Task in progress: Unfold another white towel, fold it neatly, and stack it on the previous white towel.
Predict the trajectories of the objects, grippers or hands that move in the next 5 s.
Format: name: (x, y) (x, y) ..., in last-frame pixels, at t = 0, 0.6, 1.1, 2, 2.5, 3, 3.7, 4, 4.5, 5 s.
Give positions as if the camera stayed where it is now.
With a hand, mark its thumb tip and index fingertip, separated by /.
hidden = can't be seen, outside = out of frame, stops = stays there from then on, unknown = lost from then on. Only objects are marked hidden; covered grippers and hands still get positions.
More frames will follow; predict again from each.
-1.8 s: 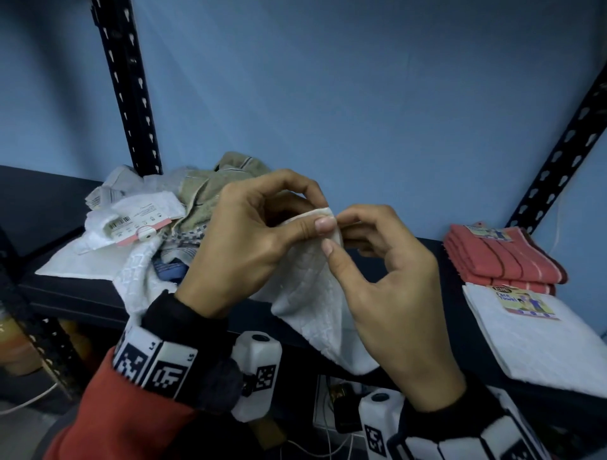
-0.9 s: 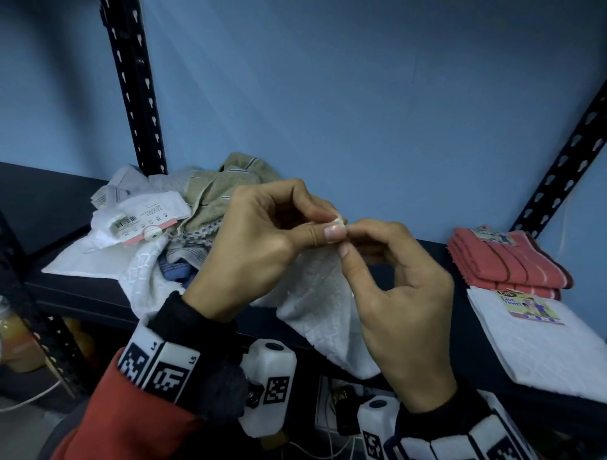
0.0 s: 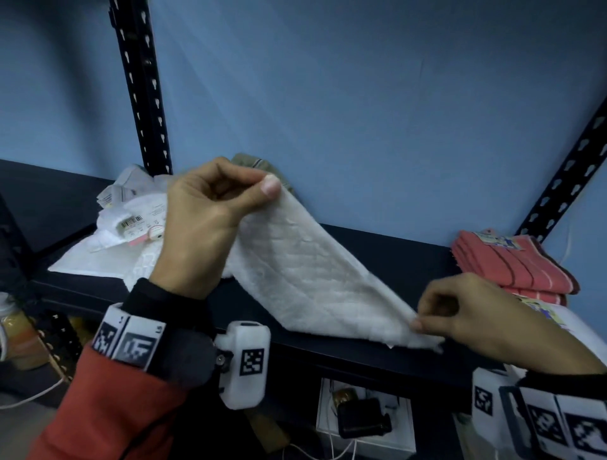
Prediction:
white quilted face towel: (308, 280) (354, 305) (356, 311) (299, 273) (345, 290) (374, 264) (355, 309) (342, 304) (363, 312) (359, 309)
left hand: (275, 185)/(261, 183) (365, 252)/(354, 215) (380, 245)/(363, 243) (266, 173)/(264, 181) (276, 218)/(276, 208) (286, 218)/(283, 218) (274, 291)/(276, 278) (428, 322)/(431, 302) (362, 300)/(333, 268) (334, 300)/(321, 267)
right hand: (405, 326)/(426, 322) (381, 247)/(369, 245) (376, 239)/(359, 252) (366, 304)/(387, 321) (473, 306)/(479, 315) (470, 295)/(486, 304) (460, 345)/(474, 360) (447, 323)/(436, 316) (441, 320)/(434, 302) (438, 318)/(434, 314)

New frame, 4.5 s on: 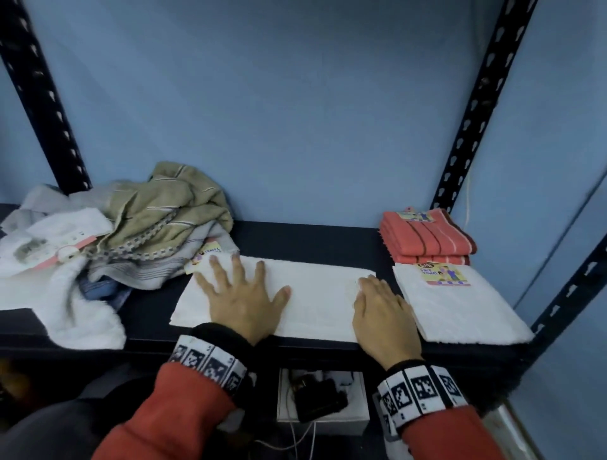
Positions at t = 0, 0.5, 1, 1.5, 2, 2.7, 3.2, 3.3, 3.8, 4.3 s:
white quilted face towel: (294, 299) (291, 297) (277, 302) (292, 285) (295, 284) (293, 275) (301, 286) (301, 299) (302, 318) (312, 315)
left hand: (289, 288)/(263, 263) (263, 293)/(252, 264) (240, 293)/(221, 295) (259, 319)/(257, 299) (256, 314)/(261, 307) (239, 280)/(241, 285) (247, 255)/(251, 264) (248, 253)/(251, 266) (264, 309)/(276, 284) (274, 290)/(283, 269)
right hand: (363, 294)/(359, 279) (361, 293)/(359, 290) (333, 295)/(340, 291) (315, 314)/(321, 303) (332, 345)/(328, 342) (321, 328)/(330, 341) (353, 281)/(353, 284) (353, 280)/(362, 274) (340, 313)/(335, 300) (353, 326)/(342, 313)

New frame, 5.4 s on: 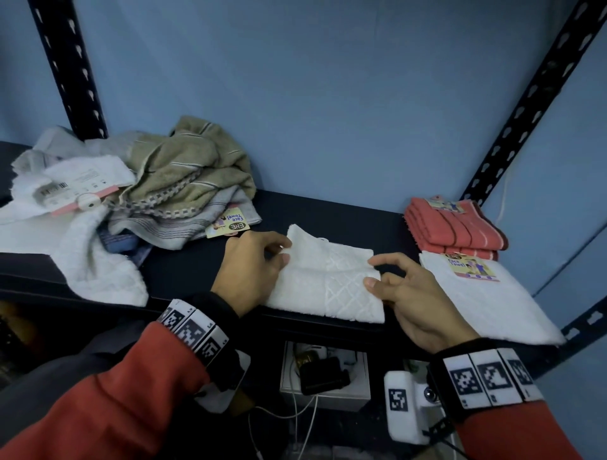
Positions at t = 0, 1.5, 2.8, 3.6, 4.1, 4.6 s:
white quilted face towel: (327, 278) (336, 283) (334, 281) (355, 248) (318, 278) (321, 283)
left hand: (287, 254)/(293, 244) (315, 259)/(314, 248) (328, 291)/(310, 245) (356, 240)/(347, 194) (283, 232)/(289, 240) (314, 271)/(302, 257)
right hand: (362, 283)/(365, 266) (367, 281)/(366, 262) (369, 265)/(367, 244) (376, 210)/(368, 204) (362, 258)/(362, 260) (325, 282)/(335, 262)

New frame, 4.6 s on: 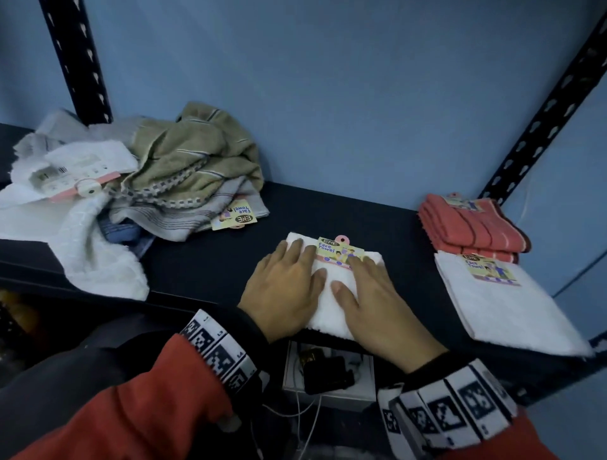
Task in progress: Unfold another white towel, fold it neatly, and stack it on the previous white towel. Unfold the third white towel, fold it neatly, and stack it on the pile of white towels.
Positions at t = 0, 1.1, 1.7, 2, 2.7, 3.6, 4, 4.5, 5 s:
white quilted face towel: (332, 283) (349, 284) (539, 263) (559, 288) (541, 303) (507, 299) stops
white quilted face towel: (71, 207) (71, 207) (71, 207) (71, 207) (71, 207) (71, 207) (52, 179) (187, 159) (301, 269)
left hand: (324, 269)/(311, 253) (302, 257)/(273, 247) (416, 231)/(399, 201) (471, 272)/(475, 252) (490, 301)/(468, 272) (232, 207)/(220, 186) (115, 180)/(92, 166) (189, 71)/(177, 130) (332, 273)/(325, 241)
right hand: (335, 281)/(346, 260) (362, 274)/(385, 287) (505, 256)/(512, 223) (573, 276)/(570, 247) (521, 290)/(524, 270) (298, 277)/(306, 259) (300, 279)/(306, 259) (298, 269)/(317, 220) (364, 235)/(355, 237)

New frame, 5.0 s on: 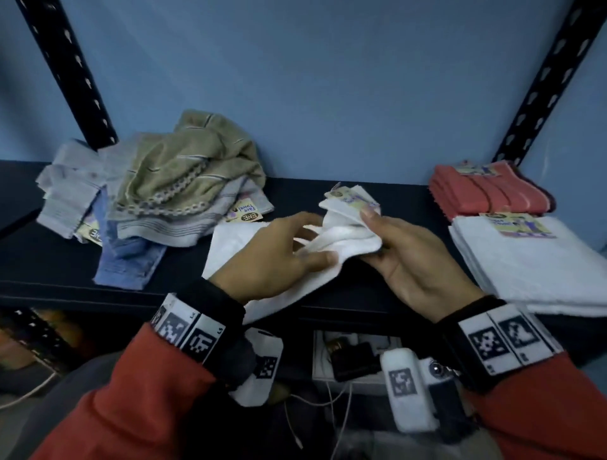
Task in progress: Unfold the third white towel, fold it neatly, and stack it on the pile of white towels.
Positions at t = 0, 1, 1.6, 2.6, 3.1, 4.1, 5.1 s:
white quilted face towel: (303, 256) (305, 272) (307, 275) (318, 237) (313, 233) (311, 240) (299, 256)
left hand: (338, 257)/(328, 227) (320, 232)/(322, 234) (321, 230)/(322, 235) (240, 200)/(238, 229) (319, 237)/(331, 275) (305, 251)/(311, 293) (232, 222)/(242, 215)
right hand: (364, 214)/(358, 218) (331, 237)/(333, 222) (321, 245)/(322, 216) (408, 203)/(409, 210) (324, 242)/(321, 246) (321, 261)/(311, 258) (337, 249)/(331, 241)

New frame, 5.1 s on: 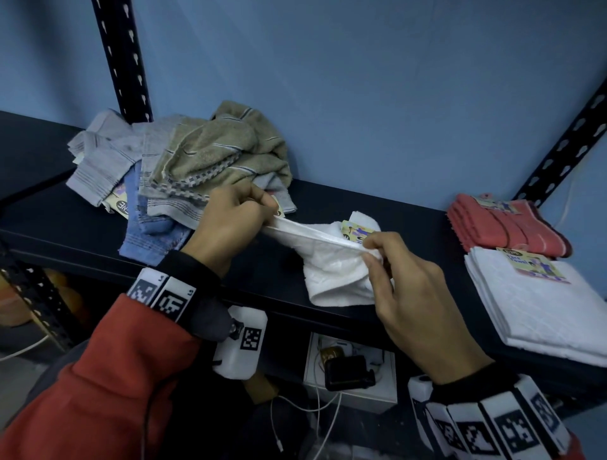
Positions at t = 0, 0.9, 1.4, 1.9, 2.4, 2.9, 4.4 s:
white quilted face towel: (334, 261) (343, 274) (339, 250) (290, 216) (323, 276) (327, 279) (347, 287)
left hand: (263, 216)/(275, 212) (359, 257)/(364, 237) (322, 201)/(328, 200) (205, 145)/(209, 147) (336, 225)/(341, 220) (343, 232)/(349, 233) (363, 240)/(354, 235)
right hand: (366, 260)/(362, 251) (362, 253)/(364, 254) (365, 268)/(361, 265) (409, 264)/(419, 280) (330, 254)/(334, 245) (342, 252)/(345, 256) (366, 256)/(359, 256)

